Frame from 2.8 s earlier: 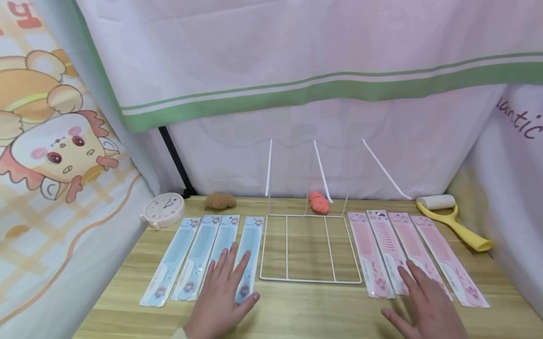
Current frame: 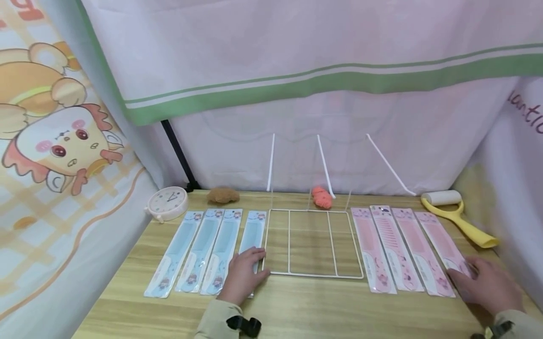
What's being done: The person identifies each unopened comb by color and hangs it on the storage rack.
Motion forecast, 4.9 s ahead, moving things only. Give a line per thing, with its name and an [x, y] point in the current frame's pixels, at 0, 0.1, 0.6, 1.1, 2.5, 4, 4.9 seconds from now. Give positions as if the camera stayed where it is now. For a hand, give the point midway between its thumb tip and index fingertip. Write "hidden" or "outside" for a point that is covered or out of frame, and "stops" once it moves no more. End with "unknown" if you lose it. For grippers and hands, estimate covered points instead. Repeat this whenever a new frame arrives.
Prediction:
packaged pink comb: [450, 254] [450, 254] [451, 255] hidden [454, 247] [377, 248] [351, 243]

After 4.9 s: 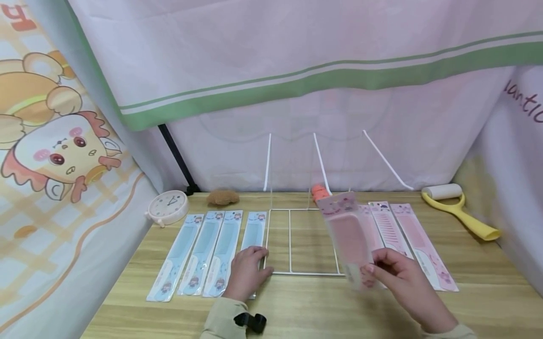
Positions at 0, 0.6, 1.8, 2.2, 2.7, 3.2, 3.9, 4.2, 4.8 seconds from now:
packaged pink comb: [350, 241] [342, 239] [326, 230] [324, 226] [322, 212] [320, 201] [317, 189] [316, 185] [315, 180]
right hand: [362, 263] [352, 262] [327, 249] [325, 243] [323, 230] [321, 218] [318, 206] [318, 203] [317, 196]

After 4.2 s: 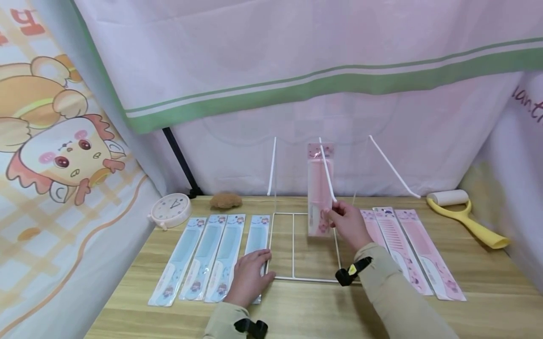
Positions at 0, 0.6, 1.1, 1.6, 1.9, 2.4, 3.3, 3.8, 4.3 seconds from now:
packaged pink comb: [320, 189] [319, 184] [320, 181] [317, 178] stops
right hand: [321, 208] [321, 200] [322, 202] [332, 212] [340, 222] [362, 231] [410, 238] [425, 242] [426, 253]

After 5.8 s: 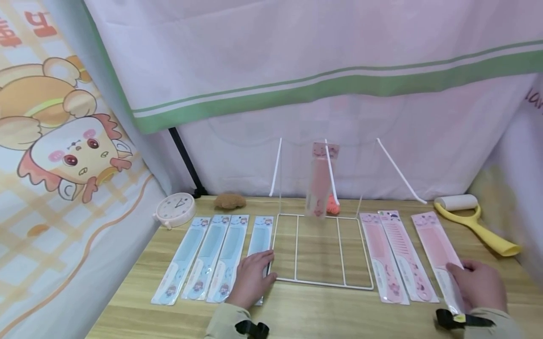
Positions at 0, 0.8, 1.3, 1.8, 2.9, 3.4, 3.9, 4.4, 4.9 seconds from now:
packaged pink comb: [442, 256] [421, 243] [404, 239] [392, 239] [363, 240] [361, 238] [357, 238] [345, 238] [333, 235]
right hand: [448, 262] [430, 248] [415, 245] [400, 246] [378, 257] [375, 255] [369, 256] [349, 258] [333, 256]

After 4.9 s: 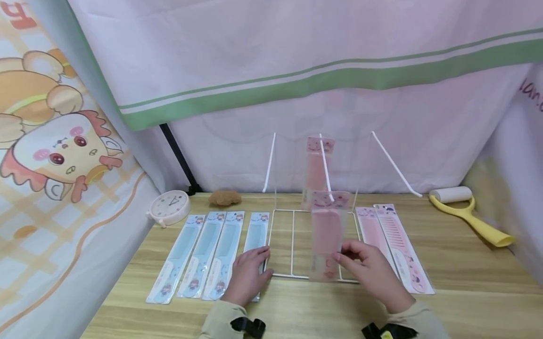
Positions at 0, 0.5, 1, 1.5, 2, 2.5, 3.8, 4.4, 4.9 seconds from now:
packaged pink comb: [327, 235] [326, 236] [324, 231] [323, 219] [320, 208] [319, 197] [322, 182] [317, 175] [317, 175]
right hand: [329, 252] [326, 251] [325, 243] [324, 231] [322, 220] [322, 209] [327, 196] [339, 215] [360, 222]

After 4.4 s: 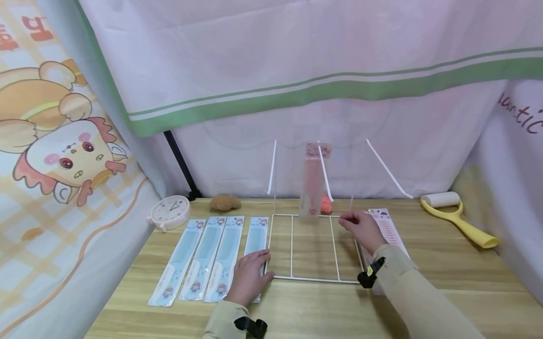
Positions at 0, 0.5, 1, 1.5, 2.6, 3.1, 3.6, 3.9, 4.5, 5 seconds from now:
packaged pink wide-tooth comb: [389, 231] [389, 231] [389, 231] [391, 239] [403, 241] [397, 240] [389, 234] hidden [382, 235] [369, 247]
right hand: [336, 218] [356, 225] [374, 232] [386, 238] [403, 233] [394, 230] [383, 228] [379, 230] [373, 240] [361, 248]

